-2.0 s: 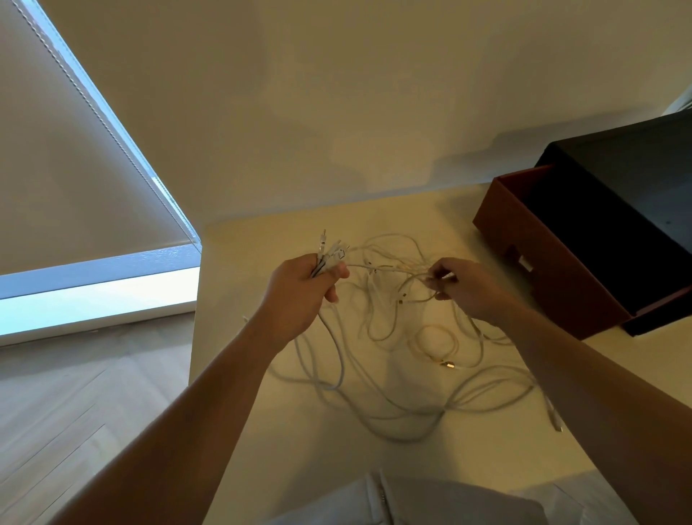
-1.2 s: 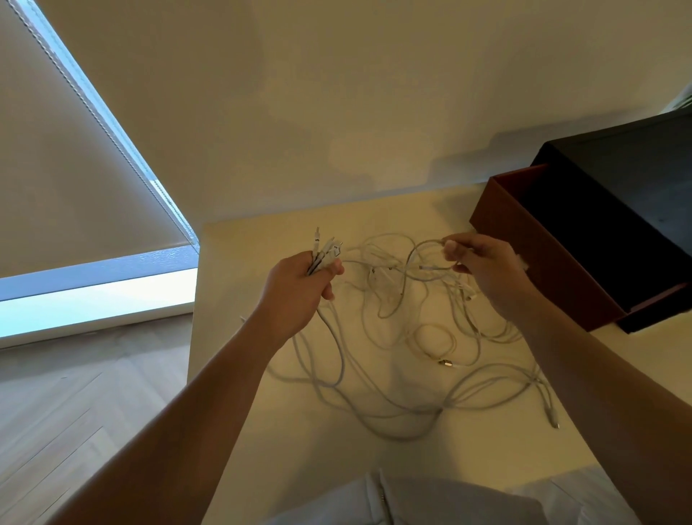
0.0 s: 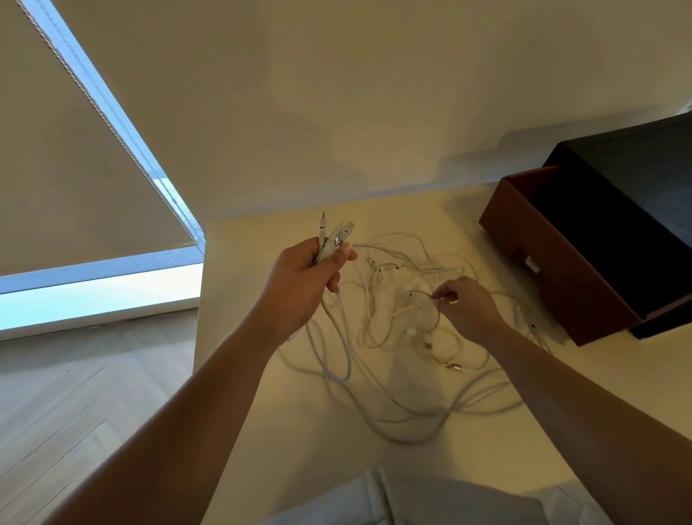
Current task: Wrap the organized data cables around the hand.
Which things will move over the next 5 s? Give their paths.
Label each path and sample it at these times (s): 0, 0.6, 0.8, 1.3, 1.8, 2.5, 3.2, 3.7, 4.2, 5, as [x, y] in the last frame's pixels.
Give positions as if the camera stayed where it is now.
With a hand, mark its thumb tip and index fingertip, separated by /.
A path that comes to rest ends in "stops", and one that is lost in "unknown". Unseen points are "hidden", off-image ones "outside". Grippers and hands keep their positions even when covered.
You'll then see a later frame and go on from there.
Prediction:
bundle of white data cables: [332, 247] [308, 241] [279, 238] [297, 255] [285, 255] [391, 296] [342, 256] [320, 236] [288, 309] [205, 310]
left hand: [342, 241]/[352, 257] [317, 234]/[329, 247] [291, 230]/[302, 242] [309, 252]/[311, 260] [302, 248]/[290, 270] [392, 304]/[404, 310] [342, 262]/[353, 272] [330, 235]/[343, 255] [304, 213]/[304, 248] [138, 186]/[147, 230]
right hand: [435, 300]/[432, 298] [446, 281]/[441, 281] [466, 278]/[461, 288] [493, 201]/[485, 198] [507, 209]/[501, 203] [416, 294]/[418, 291] [474, 335]/[463, 331] [551, 353]/[507, 333] [325, 361]/[329, 279] [251, 342]/[268, 356]

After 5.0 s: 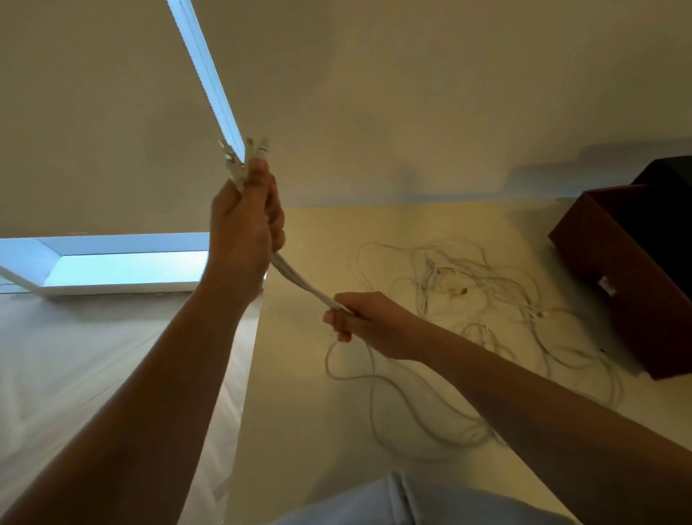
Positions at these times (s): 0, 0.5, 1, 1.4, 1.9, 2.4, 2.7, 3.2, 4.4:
bundle of white data cables: [294, 278] [350, 269] [374, 285] [448, 300] [419, 259] [411, 234] [409, 236] [406, 226] [384, 374]
left hand: [261, 161]/[266, 198] [241, 136]/[253, 174] [284, 153]/[293, 185] [453, 298]/[464, 319] [375, 252]/[386, 265] [352, 206]/[358, 226] [336, 204]/[342, 224] [343, 210]/[349, 232] [369, 318]/[350, 316]
right hand: [323, 316]/[337, 332] [442, 308]/[458, 324] [486, 325]/[490, 341] [454, 303]/[469, 322] [536, 307]/[551, 326] [577, 296]/[582, 310] [591, 315]/[627, 344] [588, 333]/[589, 347] [533, 418]/[566, 413]

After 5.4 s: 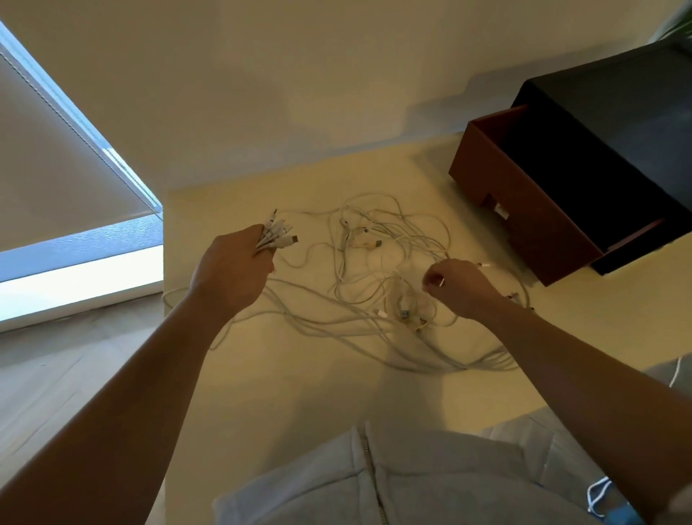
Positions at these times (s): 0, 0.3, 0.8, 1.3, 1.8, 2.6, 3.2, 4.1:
bundle of white data cables: [314, 323] [312, 324] [311, 324] [311, 323] [283, 317] [280, 268] [270, 255] [222, 277]
thin white USB cable: hidden hidden hidden [447, 284] [424, 229] [295, 213] [307, 211] [312, 189]
left hand: [263, 248]/[275, 255] [278, 246]/[282, 255] [276, 249]/[282, 262] [289, 242]/[282, 258] [282, 220]/[299, 224] [286, 174]/[307, 184] [226, 134]/[249, 154] [115, 96]/[130, 109]
right hand: [427, 283]/[424, 282] [436, 328]/[427, 312] [448, 324]/[432, 303] [449, 279]/[447, 278] [418, 222]/[406, 215] [292, 197]/[286, 200] [327, 211]/[321, 232] [389, 188]/[383, 205]

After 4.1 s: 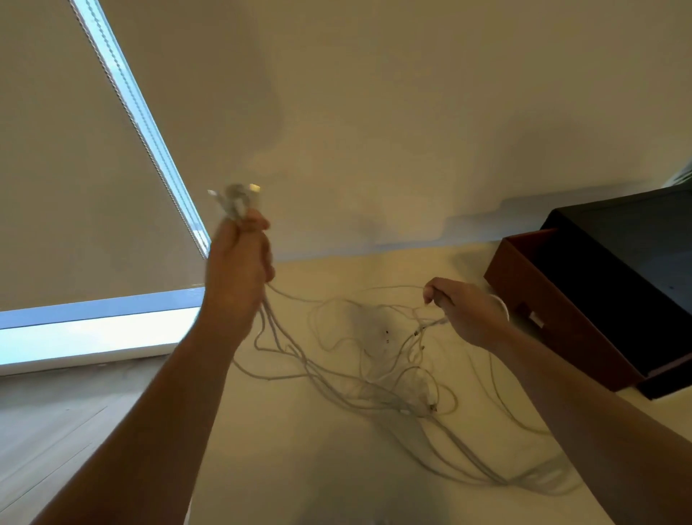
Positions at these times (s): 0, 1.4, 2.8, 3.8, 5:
bundle of white data cables: [297, 355] [309, 355] [356, 385] [323, 375] [332, 379]
thin white USB cable: [373, 289] [384, 241] [446, 250] [399, 281] hidden
left hand: [253, 216]/[265, 228] [253, 200]/[267, 217] [405, 268]/[394, 296] [306, 230]/[309, 253] [341, 307]/[318, 306]
right hand: [434, 291]/[427, 305] [462, 305]/[458, 310] [388, 302]/[389, 314] [449, 273]/[454, 304] [475, 345]/[471, 342]

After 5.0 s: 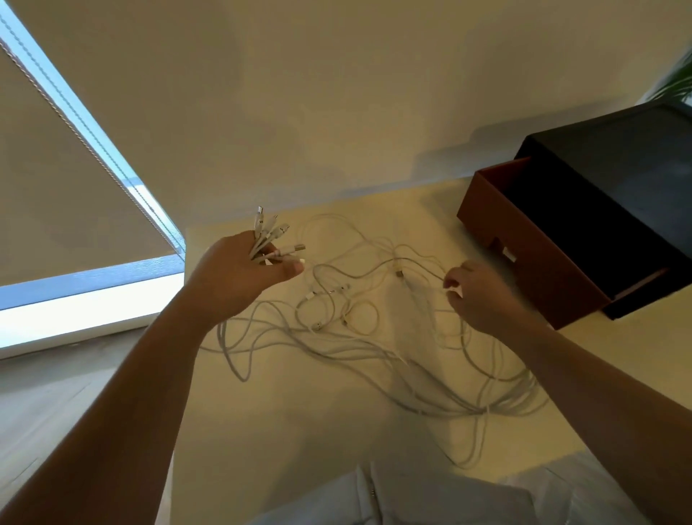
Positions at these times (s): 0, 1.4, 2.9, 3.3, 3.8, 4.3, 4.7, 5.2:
bundle of white data cables: [297, 338] [295, 336] [280, 334] [251, 331] [269, 353] [265, 349] [253, 345] [266, 345]
pale yellow USB cable: [362, 316] [376, 238] [280, 277] [260, 271] [330, 307] [324, 254] [297, 229] [335, 194]
left hand: [300, 260]/[274, 262] [297, 248]/[287, 263] [188, 188]/[207, 212] [76, 170]/[95, 195] [235, 212]/[246, 222] [225, 198]/[228, 216] [122, 191]/[133, 215] [186, 184]/[205, 212]
right hand: [449, 286]/[444, 283] [399, 213]/[395, 234] [365, 279]/[359, 291] [427, 277]/[425, 293] [396, 276]/[394, 293] [397, 267]/[393, 284] [462, 241]/[450, 252] [457, 256]/[454, 264]

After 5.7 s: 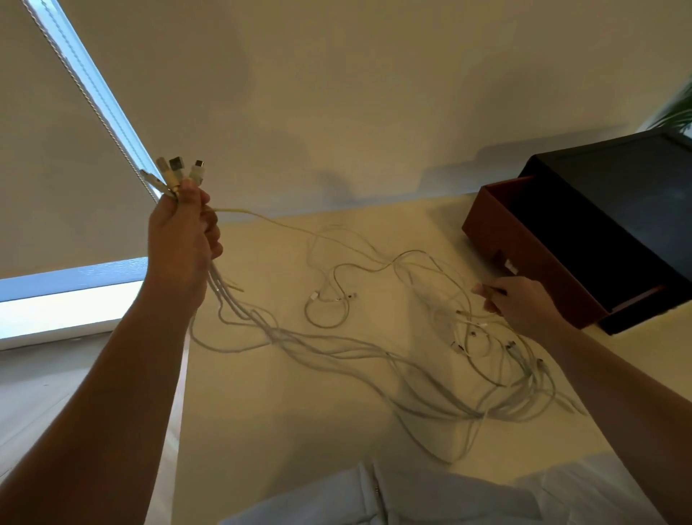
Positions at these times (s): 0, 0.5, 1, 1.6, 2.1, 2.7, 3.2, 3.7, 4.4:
bundle of white data cables: [272, 334] [275, 333] [276, 333] [278, 333] [282, 329] [254, 331] [254, 335] [269, 328] [317, 290]
pale yellow USB cable: [362, 252] [368, 281] [373, 300] [388, 340] hidden hidden hidden hidden hidden
thin grey-white cable: [411, 251] [411, 251] [411, 251] [411, 251] [411, 251] [395, 255] [396, 255] [397, 254] [412, 246]
left hand: [188, 176]/[204, 202] [215, 176]/[230, 199] [228, 179]/[243, 201] [253, 197]/[257, 223] [264, 202]/[270, 226] [264, 229]/[269, 251] [256, 241]/[264, 259] [271, 238]/[289, 248] [312, 234]/[342, 250]
right hand: [477, 284]/[475, 293] [474, 318]/[486, 344] [465, 352]/[488, 367] [505, 402]/[497, 391] [437, 328]/[432, 307] [322, 306]/[320, 306] [318, 309]/[322, 300] [345, 285]/[342, 276] [334, 260]/[320, 242]

